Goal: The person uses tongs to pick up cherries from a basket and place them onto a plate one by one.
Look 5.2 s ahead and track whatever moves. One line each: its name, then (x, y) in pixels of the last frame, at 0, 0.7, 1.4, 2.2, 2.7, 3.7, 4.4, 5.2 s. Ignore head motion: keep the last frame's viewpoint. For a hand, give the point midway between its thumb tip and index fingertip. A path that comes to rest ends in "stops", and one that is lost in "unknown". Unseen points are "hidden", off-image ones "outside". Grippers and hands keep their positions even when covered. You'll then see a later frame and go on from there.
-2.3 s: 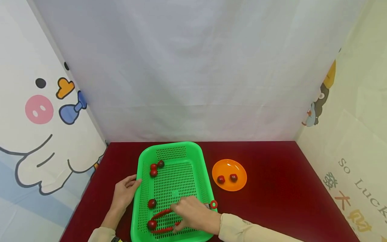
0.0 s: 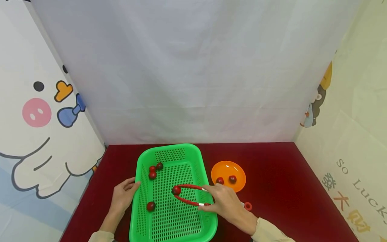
red-tipped metal tongs: (204, 196) (223, 187) (241, 189) (251, 195) (253, 196) (252, 192) (245, 182) (228, 175)
dark red cherry: (177, 190) (197, 175) (215, 173) (227, 179) (230, 182) stops
right hand: (197, 194) (215, 186) (232, 186) (242, 191) (243, 193) (241, 188) (235, 179) (221, 172)

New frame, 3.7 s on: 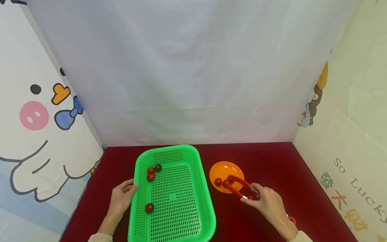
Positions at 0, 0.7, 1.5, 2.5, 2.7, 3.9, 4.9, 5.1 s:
red-tipped metal tongs: (250, 192) (243, 182) (227, 175) (202, 177) (196, 178) (177, 192) (169, 202) (169, 202)
right hand: (240, 189) (234, 179) (219, 173) (197, 177) (190, 179) (173, 192) (169, 202) (168, 202)

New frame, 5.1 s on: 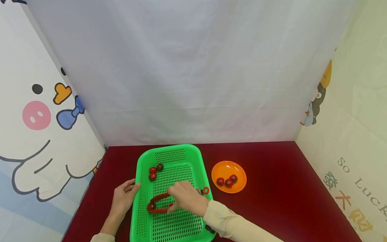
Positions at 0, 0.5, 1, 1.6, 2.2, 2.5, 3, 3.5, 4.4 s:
red-tipped metal tongs: (171, 202) (173, 200) (180, 193) (190, 185) (200, 180) (205, 178) (214, 177) (223, 175) (240, 179)
dark red cherry: (151, 206) (153, 204) (157, 196) (166, 184) (175, 174) (180, 170) (190, 164) (199, 160) (218, 162)
right hand: (170, 202) (172, 200) (177, 195) (185, 186) (193, 179) (199, 177) (207, 176) (215, 173) (233, 175)

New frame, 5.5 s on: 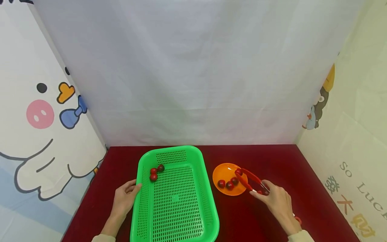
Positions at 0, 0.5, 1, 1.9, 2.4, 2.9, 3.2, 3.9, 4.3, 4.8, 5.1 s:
red-tipped metal tongs: (259, 188) (262, 190) (262, 189) (258, 182) (249, 176) (242, 171) (237, 170) (225, 168) (217, 167) (208, 167) (204, 166)
right hand: (249, 183) (252, 186) (252, 185) (248, 178) (241, 172) (233, 169) (229, 167) (218, 166) (210, 166) (203, 167) (198, 167)

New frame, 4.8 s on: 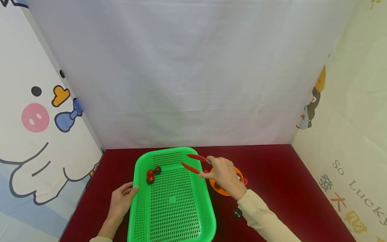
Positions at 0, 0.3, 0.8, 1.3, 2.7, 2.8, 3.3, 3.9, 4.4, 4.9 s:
red-tipped metal tongs: (205, 167) (200, 167) (191, 168) (186, 169) (171, 177) (170, 177) (168, 180) (167, 181) (169, 180) (173, 177)
right hand: (200, 168) (195, 168) (186, 167) (181, 172) (169, 178) (168, 179) (167, 180) (166, 181) (167, 180) (171, 178)

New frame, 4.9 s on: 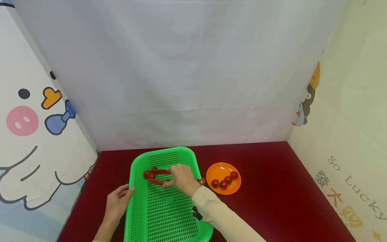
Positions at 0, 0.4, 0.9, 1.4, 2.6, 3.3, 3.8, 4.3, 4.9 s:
red-tipped metal tongs: (169, 177) (173, 176) (179, 175) (185, 174) (202, 176) (214, 176) (223, 175) (231, 178) (234, 181)
red cherry: (152, 175) (155, 172) (159, 171) (164, 168) (179, 166) (191, 163) (201, 161) (209, 163) (214, 168)
right hand: (167, 179) (171, 177) (174, 175) (179, 173) (196, 174) (206, 173) (216, 171) (223, 173) (225, 177)

